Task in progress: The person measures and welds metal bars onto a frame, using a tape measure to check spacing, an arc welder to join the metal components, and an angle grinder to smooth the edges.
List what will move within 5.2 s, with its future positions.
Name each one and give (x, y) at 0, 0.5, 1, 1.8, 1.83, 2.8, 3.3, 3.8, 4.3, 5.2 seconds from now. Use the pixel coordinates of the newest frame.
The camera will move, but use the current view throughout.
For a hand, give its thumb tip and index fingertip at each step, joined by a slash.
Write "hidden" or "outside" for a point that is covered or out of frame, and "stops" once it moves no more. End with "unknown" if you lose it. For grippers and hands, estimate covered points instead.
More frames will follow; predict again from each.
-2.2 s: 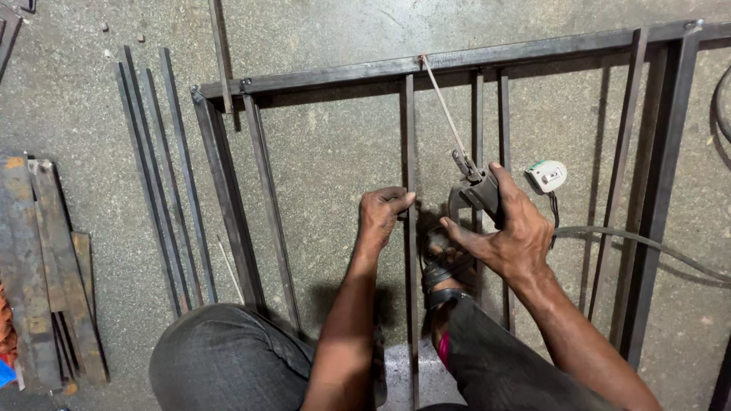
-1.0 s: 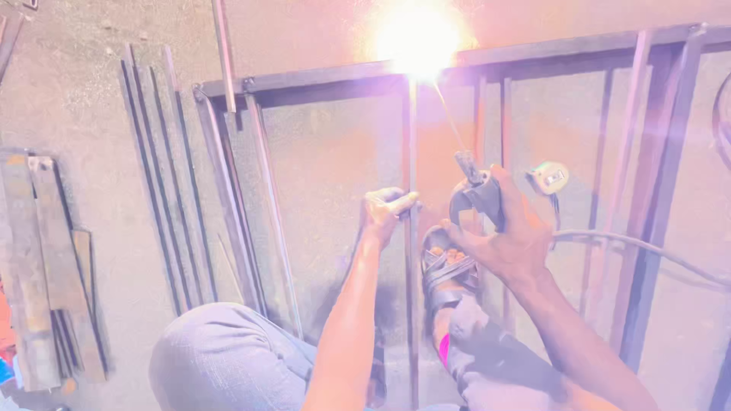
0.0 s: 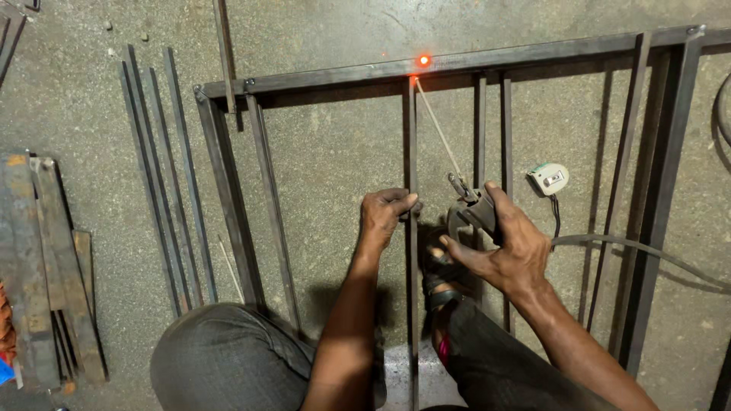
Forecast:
welding electrode holder with rod and cable: (479, 212) (476, 207) (477, 202) (492, 201) (492, 199) (578, 184) (711, 178) (644, 265) outside hidden
white and green tape measure: (548, 179) (548, 179) (548, 179) (548, 179) (548, 179) (548, 179) (559, 172) (468, 252) (362, 346) outside
thin square steel bar: (413, 231) (414, 232) (414, 231) (415, 230) (414, 230) (414, 224) (388, 253) stops
left hand: (415, 197)/(413, 197) (415, 198)/(413, 197) (415, 194)/(416, 193) (415, 196)/(415, 194) (415, 196)/(414, 194) (420, 162)/(408, 162) (539, 205)/(568, 171) (534, 224)/(544, 206) (380, 358)/(351, 322) outside
right hand: (447, 239)/(491, 184) (446, 231)/(488, 175) (444, 232)/(488, 176) (453, 227)/(503, 173) (453, 228)/(503, 174) (525, 204)/(587, 171) (717, 192)/(688, 174) (589, 276)/(657, 262) outside outside

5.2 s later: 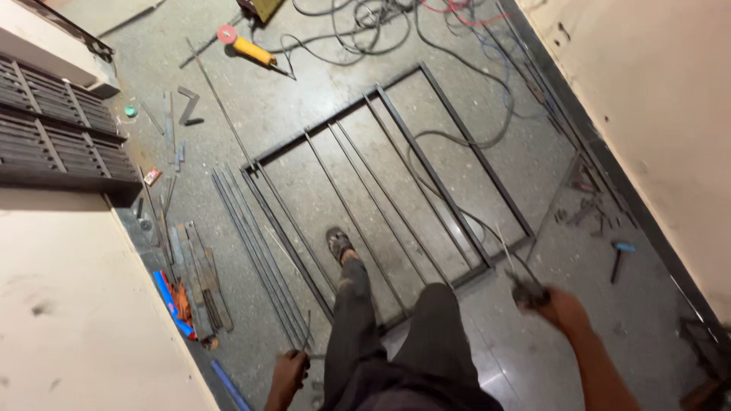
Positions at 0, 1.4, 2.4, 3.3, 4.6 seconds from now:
welding electrode holder with rod and cable: (529, 295) (543, 408) (493, 296) (509, 297) (509, 297)
white and green tape measure: (295, 356) outside (382, 376) (418, 345) (480, 279)
thin square steel bar: (356, 226) (356, 226) (356, 226) (356, 226) (395, 254)
left hand: (306, 353)/(308, 364) outside (390, 367)/(369, 373) (411, 333)/(417, 330) (401, 305)/(396, 302)
right hand: (521, 308)/(539, 300) outside (484, 294)/(505, 300) (419, 349)/(410, 341) (479, 279)/(478, 278)

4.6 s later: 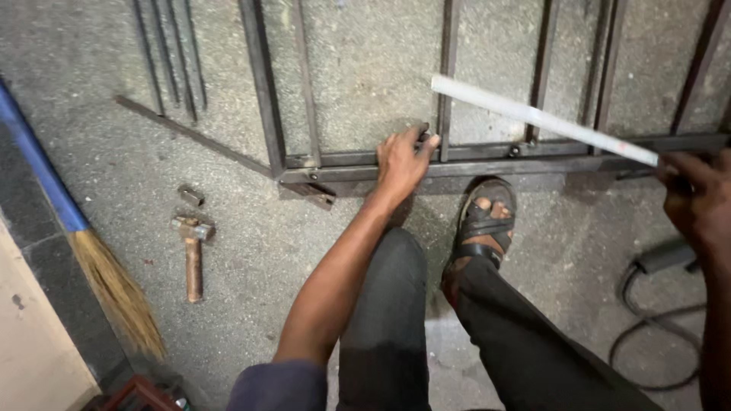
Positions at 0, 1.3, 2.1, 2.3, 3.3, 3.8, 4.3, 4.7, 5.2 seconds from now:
white and green tape measure: (683, 174) (603, 121) (544, 112) (545, 112) (544, 114) (551, 129) (533, 144) (523, 144) hidden
thin square steel bar: (449, 69) (468, 78) (469, 90) (471, 92) (474, 92) (473, 91) (474, 89) (465, 91) (468, 96)
left hand: (435, 136)/(424, 127) (473, 159)/(457, 145) (474, 161)/(454, 140) (474, 160)/(459, 145) (463, 158)/(457, 139) (462, 158)/(457, 144) (461, 158)/(457, 141) (454, 156)/(455, 143) (456, 153)/(457, 139)
right hand: (665, 174)/(667, 170) (578, 134)/(580, 122) (534, 126)/(528, 118) (539, 126)/(527, 118) (533, 128)/(525, 119) (532, 135)/(531, 121) (464, 161)/(476, 151) (457, 162)/(473, 156) (462, 158)/(477, 149)

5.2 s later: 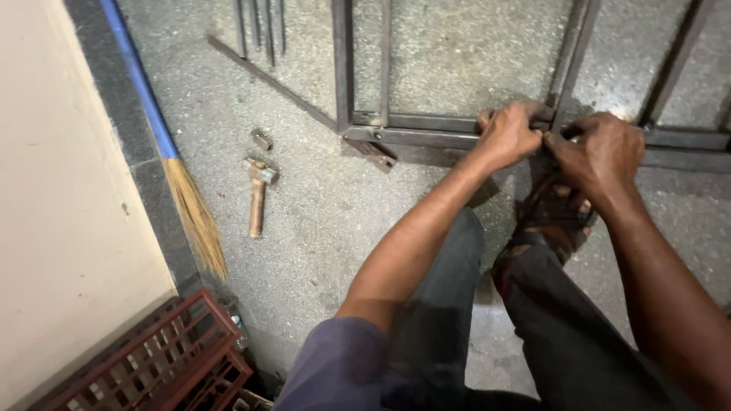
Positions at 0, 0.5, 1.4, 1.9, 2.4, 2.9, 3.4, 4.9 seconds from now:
white and green tape measure: hidden hidden (574, 141) (579, 141) (643, 171) (723, 399) hidden (684, 133)
thin square steel bar: (576, 63) (578, 56) (580, 46) (583, 44) (580, 46) (577, 48) (576, 55) (582, 47)
left hand: (542, 132)/(548, 115) (550, 119)/(551, 99) (580, 39)/(575, 41) (582, 37)/(574, 40) (582, 36)/(574, 44) (581, 33)/(573, 39) (581, 35)/(572, 42) (579, 38)/(576, 38)
right hand: (549, 137)/(570, 129) (550, 142)/(570, 135) (545, 140)/(568, 132) (546, 142)/(569, 135) (644, 128)/(637, 126) outside/(688, 362) outside (642, 147)/(649, 138)

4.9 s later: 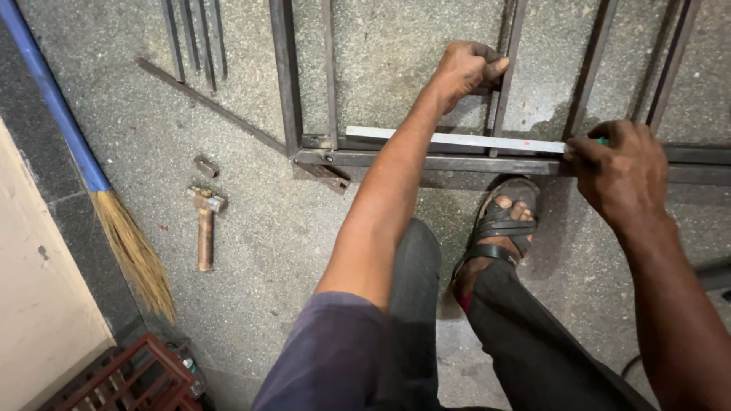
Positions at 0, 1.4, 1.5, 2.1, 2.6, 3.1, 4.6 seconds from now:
white and green tape measure: (598, 145) (589, 137) (590, 138) (590, 137) (589, 137) (592, 136) (599, 287)
thin square steel bar: (508, 71) (503, 92) (503, 92) (503, 94) (503, 93) (504, 93) (507, 70)
right hand: (566, 158)/(571, 150) (564, 155)/(557, 144) (564, 156)/(558, 145) (562, 154)/(558, 145) (562, 154)/(560, 145) (565, 153)/(562, 142) outside

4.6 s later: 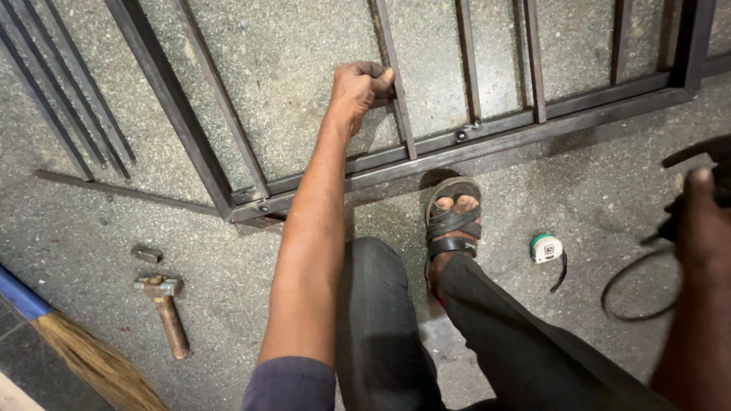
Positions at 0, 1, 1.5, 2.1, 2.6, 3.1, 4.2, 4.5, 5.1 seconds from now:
welding electrode holder with rod and cable: (706, 188) (577, 217) (574, 218) (576, 216) (591, 205) (578, 196) (575, 198) stops
right hand: (707, 181)/(699, 185) (555, 254)/(582, 182) (554, 254)/(578, 186) (558, 255)/(581, 181) (572, 250)/(590, 176) (562, 242)/(583, 164) (563, 245)/(580, 166) (559, 242)/(582, 164) (558, 239)/(571, 167)

